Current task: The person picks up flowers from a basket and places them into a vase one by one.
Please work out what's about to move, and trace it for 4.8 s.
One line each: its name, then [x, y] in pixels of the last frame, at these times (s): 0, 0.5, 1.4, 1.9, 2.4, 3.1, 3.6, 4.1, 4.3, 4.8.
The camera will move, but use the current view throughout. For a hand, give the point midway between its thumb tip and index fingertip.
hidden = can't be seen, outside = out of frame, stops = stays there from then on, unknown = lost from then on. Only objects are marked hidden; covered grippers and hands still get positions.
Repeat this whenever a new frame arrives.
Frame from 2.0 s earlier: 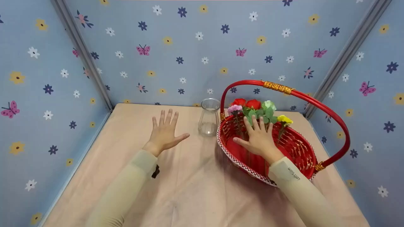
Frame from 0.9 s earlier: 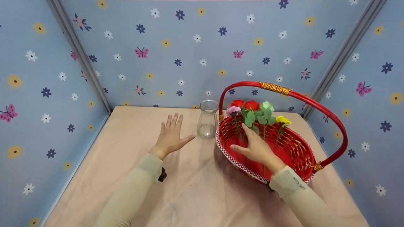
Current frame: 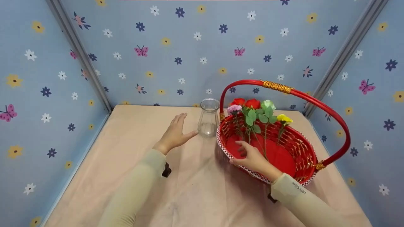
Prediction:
right hand: [228, 148] [229, 153] [229, 162] stops

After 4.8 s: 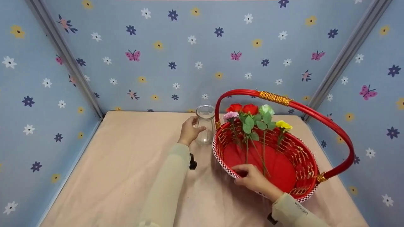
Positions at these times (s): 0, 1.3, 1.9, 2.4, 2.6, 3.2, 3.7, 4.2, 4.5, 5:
clear glass vase: [205, 125] [203, 127] [199, 132] [197, 137] [197, 139] [196, 145] [195, 152] [197, 159] stops
left hand: [198, 119] [200, 119] [195, 125] [193, 130] [192, 131] [192, 138] [191, 144] [192, 151] stops

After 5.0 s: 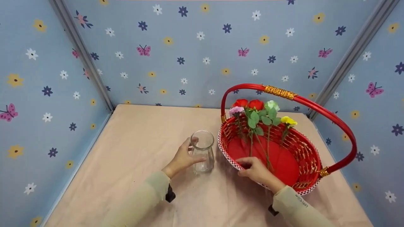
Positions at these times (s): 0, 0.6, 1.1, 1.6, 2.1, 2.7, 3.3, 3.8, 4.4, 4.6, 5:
left hand: [198, 145] [197, 149] [198, 152] stops
right hand: [231, 165] [231, 165] [231, 165] [231, 165] [236, 157] [248, 144] [254, 132] [257, 129] [256, 131] [255, 132] [253, 136]

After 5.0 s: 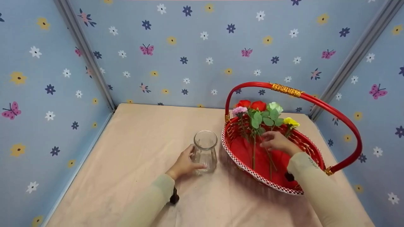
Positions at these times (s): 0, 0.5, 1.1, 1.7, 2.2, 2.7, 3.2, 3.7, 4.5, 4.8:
red rose with leafy stem: [258, 127] [259, 128] [259, 127] [263, 123] [264, 125] [261, 129] [256, 131] [249, 127] [238, 117] [233, 113]
right hand: [256, 137] [257, 138] [259, 138] [260, 133] [263, 135] [262, 139] [258, 140] [250, 134] [234, 127] [228, 122]

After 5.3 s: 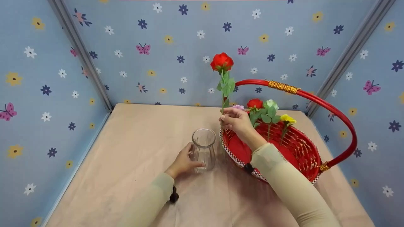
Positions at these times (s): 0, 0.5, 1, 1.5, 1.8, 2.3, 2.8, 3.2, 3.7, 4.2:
red rose with leafy stem: [223, 105] [219, 96] [213, 98] [208, 107] [205, 111] [203, 117] [202, 123] [198, 132] stops
right hand: [217, 112] [211, 104] [206, 109] [203, 117] [201, 120] [200, 125] [199, 130] [202, 130] [210, 128] [217, 127]

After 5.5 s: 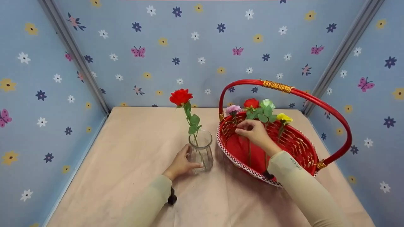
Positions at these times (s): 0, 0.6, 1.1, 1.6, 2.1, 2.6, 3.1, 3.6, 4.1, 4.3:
right hand: [232, 126] [241, 125] [247, 122] [249, 128] [247, 133] [247, 134] [244, 135] [245, 134] [246, 132] [246, 129]

